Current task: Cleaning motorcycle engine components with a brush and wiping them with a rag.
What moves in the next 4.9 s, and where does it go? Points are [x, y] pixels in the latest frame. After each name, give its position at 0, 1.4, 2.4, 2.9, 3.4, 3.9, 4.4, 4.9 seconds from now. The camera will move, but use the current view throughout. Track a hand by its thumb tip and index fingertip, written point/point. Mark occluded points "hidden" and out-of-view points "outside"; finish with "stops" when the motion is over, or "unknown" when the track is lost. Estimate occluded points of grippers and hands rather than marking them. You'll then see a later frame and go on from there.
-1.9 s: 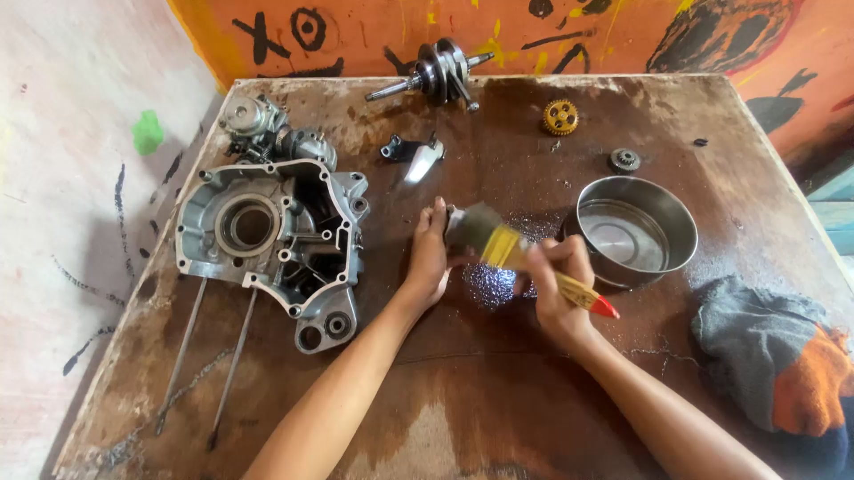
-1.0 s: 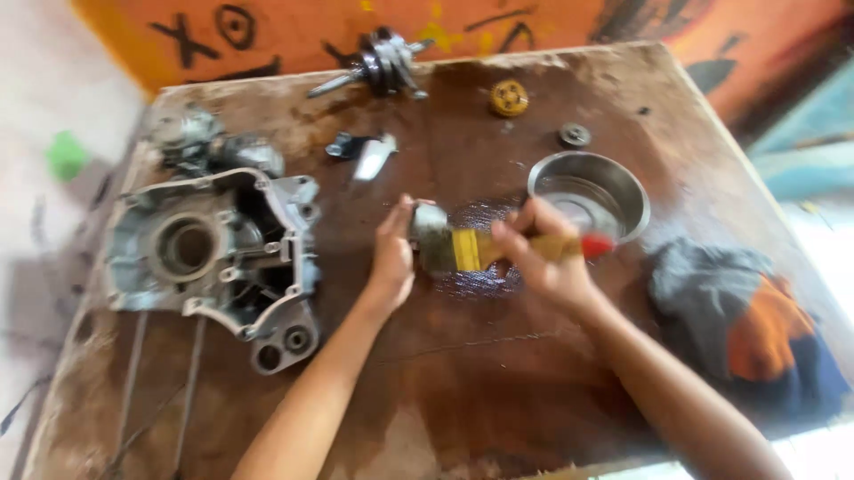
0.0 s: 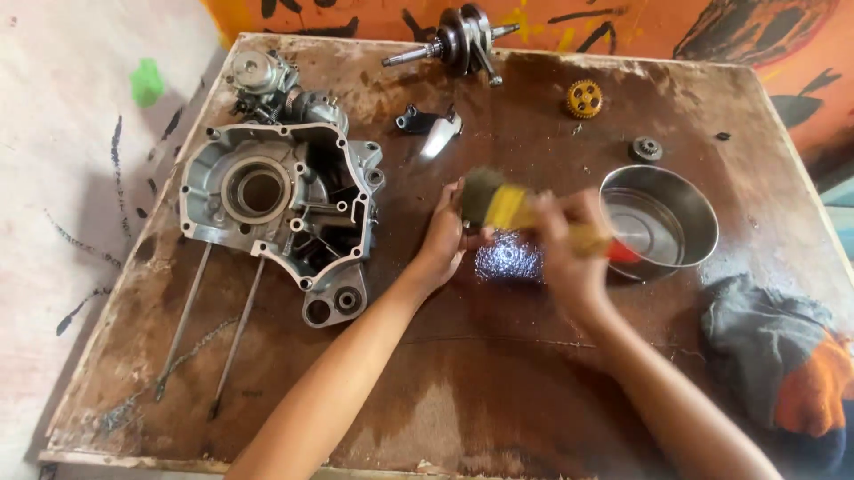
yellow paintbrush with red tip: [539, 220] [528, 256] [547, 243] [535, 256] [534, 253] [549, 247] [541, 247] [540, 249]
right hand: [545, 200]/[551, 215] [530, 246]/[540, 254] [552, 234]/[562, 246] [537, 249]/[549, 257] [537, 245]/[547, 252] [554, 236]/[565, 247] [554, 237]/[560, 248] [547, 242]/[559, 249]

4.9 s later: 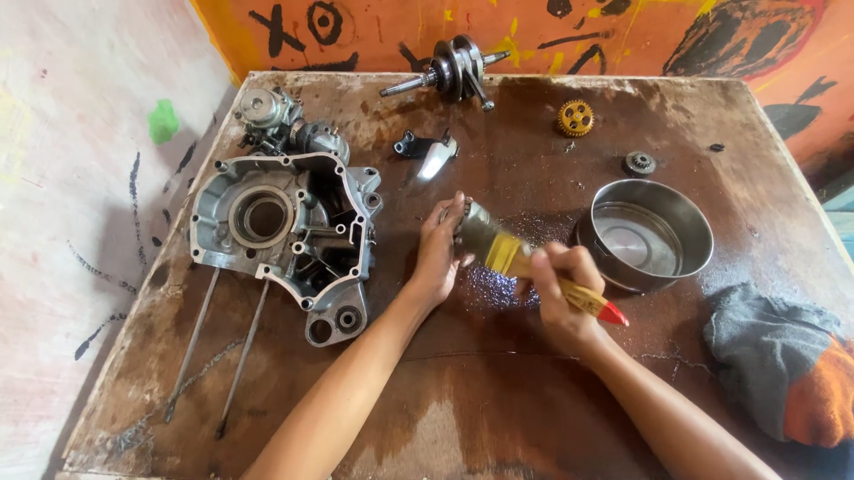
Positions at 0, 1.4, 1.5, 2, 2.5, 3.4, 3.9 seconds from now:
yellow paintbrush with red tip: [531, 267] [533, 261] [552, 255] [545, 251] [540, 260] [515, 284] [526, 265]
right hand: [537, 260]/[550, 266] [537, 253]/[549, 263] [564, 243]/[569, 253] [553, 246]/[566, 251] [545, 252]/[555, 259] [514, 277]/[529, 283] [528, 262]/[543, 266]

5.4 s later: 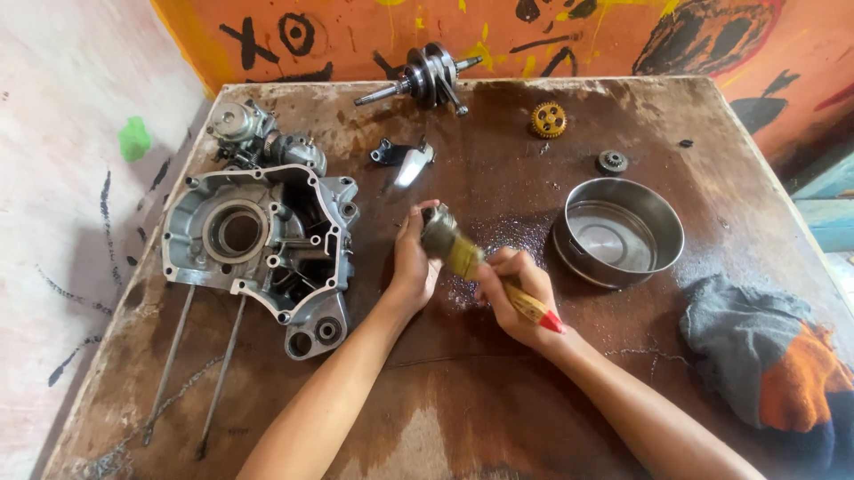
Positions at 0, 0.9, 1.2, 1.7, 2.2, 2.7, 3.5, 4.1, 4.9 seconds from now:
yellow paintbrush with red tip: [486, 275] [507, 262] [509, 260] [508, 260] [517, 258] [523, 255] [501, 268] [512, 262] [518, 260]
left hand: [410, 208]/[437, 205] [414, 205]/[445, 229] [412, 208]/[452, 236] [415, 203]/[440, 217] [422, 204]/[440, 207] [431, 203]/[435, 214] [421, 202]/[434, 202] [416, 200]/[428, 215] [417, 202]/[455, 209]
right hand: [482, 273]/[499, 275] [507, 257]/[521, 257] [508, 255]/[521, 252] [506, 256]/[521, 253] [517, 251]/[532, 253] [521, 248]/[535, 246] [500, 263]/[514, 262] [515, 254]/[525, 253] [520, 253]/[532, 255]

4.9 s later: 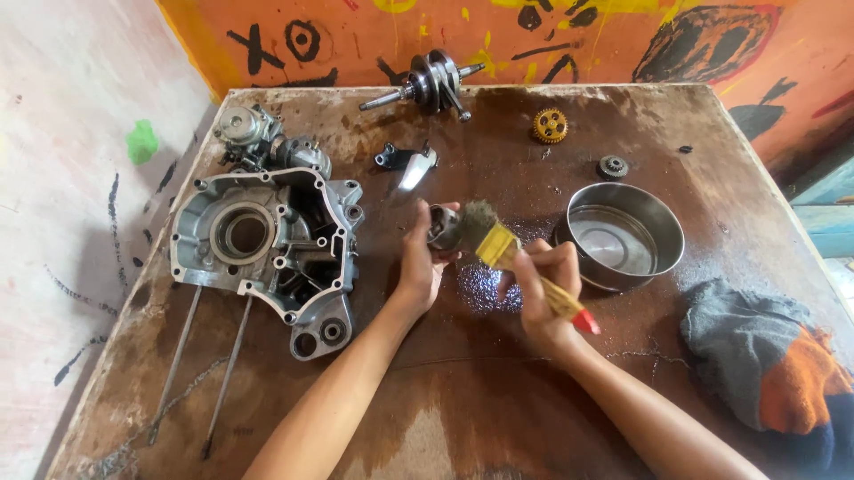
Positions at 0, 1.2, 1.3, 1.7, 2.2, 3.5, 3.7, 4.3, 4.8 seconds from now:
yellow paintbrush with red tip: [520, 264] [512, 272] [506, 273] [524, 263] [508, 267] [607, 199] [507, 241] [484, 281] [486, 279]
left hand: [420, 205]/[457, 213] [437, 210]/[421, 211] [433, 204]/[436, 214] [431, 204]/[446, 210] [435, 213]/[455, 209] [414, 203]/[443, 204] [406, 206]/[445, 206] [403, 210]/[444, 210] [401, 212]/[440, 209]
right hand: [522, 256]/[534, 258] [517, 266]/[527, 271] [505, 269]/[518, 274] [526, 256]/[538, 263] [504, 262]/[515, 266] [608, 174]/[615, 190] [493, 238]/[503, 246] [486, 270]/[495, 278] [493, 267]/[499, 272]

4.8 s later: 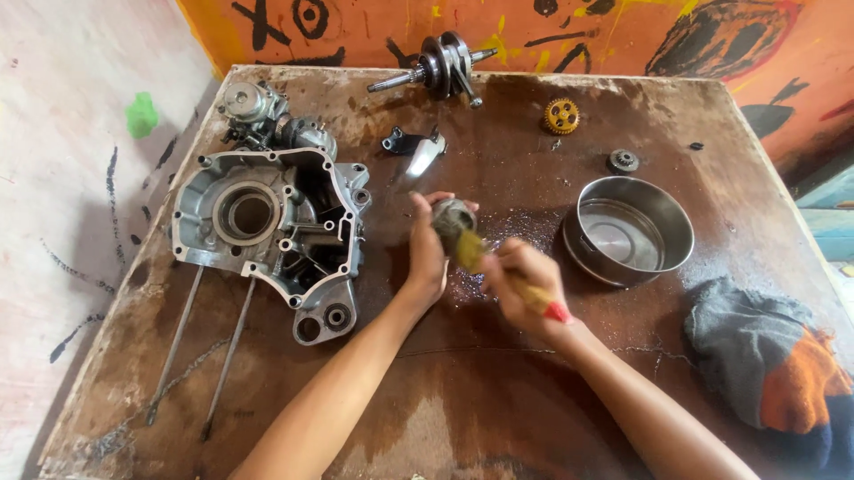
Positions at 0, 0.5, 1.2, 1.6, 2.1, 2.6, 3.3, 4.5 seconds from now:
yellow paintbrush with red tip: [496, 268] [495, 267] [511, 260] [504, 271] [509, 267] [516, 264] [501, 283] [520, 267]
left hand: [411, 197]/[450, 196] [411, 196]/[449, 195] [416, 196]/[455, 199] [422, 196]/[449, 202] [434, 200]/[456, 193] [436, 195]/[453, 173] [430, 196]/[462, 200] [414, 195]/[462, 189]
right hand: [504, 256]/[510, 262] [496, 257]/[508, 268] [510, 253]/[520, 260] [485, 271]/[497, 277] [492, 267]/[505, 274] [504, 260]/[517, 266] [488, 281]/[502, 287] [514, 256]/[525, 265]

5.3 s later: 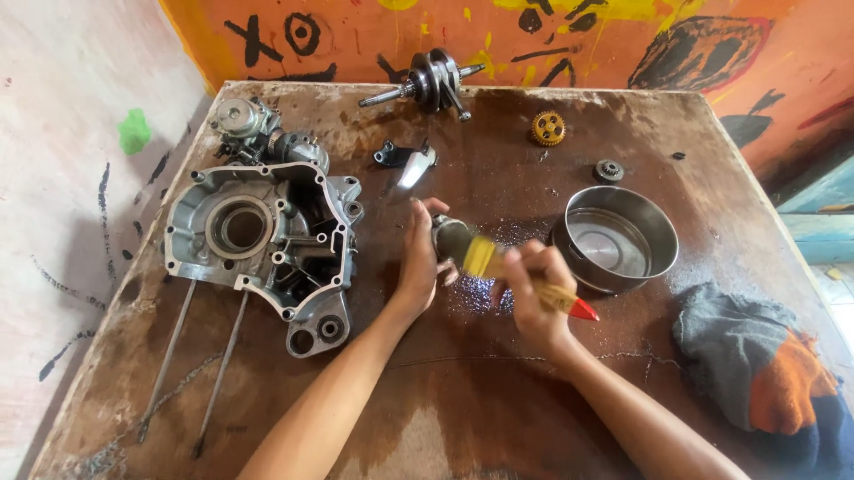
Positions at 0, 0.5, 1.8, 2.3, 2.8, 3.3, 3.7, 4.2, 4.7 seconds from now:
yellow paintbrush with red tip: [510, 272] [518, 263] [510, 267] [520, 264] [510, 269] [504, 271] [491, 284] [497, 276] [501, 284]
left hand: [413, 203]/[446, 212] [426, 203]/[456, 202] [424, 211]/[460, 225] [430, 213]/[439, 217] [436, 206]/[448, 212] [427, 210]/[459, 210] [425, 204]/[450, 218] [427, 209]/[454, 225] [407, 206]/[432, 210]
right hand: [503, 265]/[514, 276] [519, 251]/[528, 266] [508, 265]/[519, 275] [524, 264]/[529, 273] [508, 268]/[516, 275] [493, 270]/[503, 281] [495, 267]/[505, 276] [505, 263]/[517, 272] [502, 268]/[514, 279]

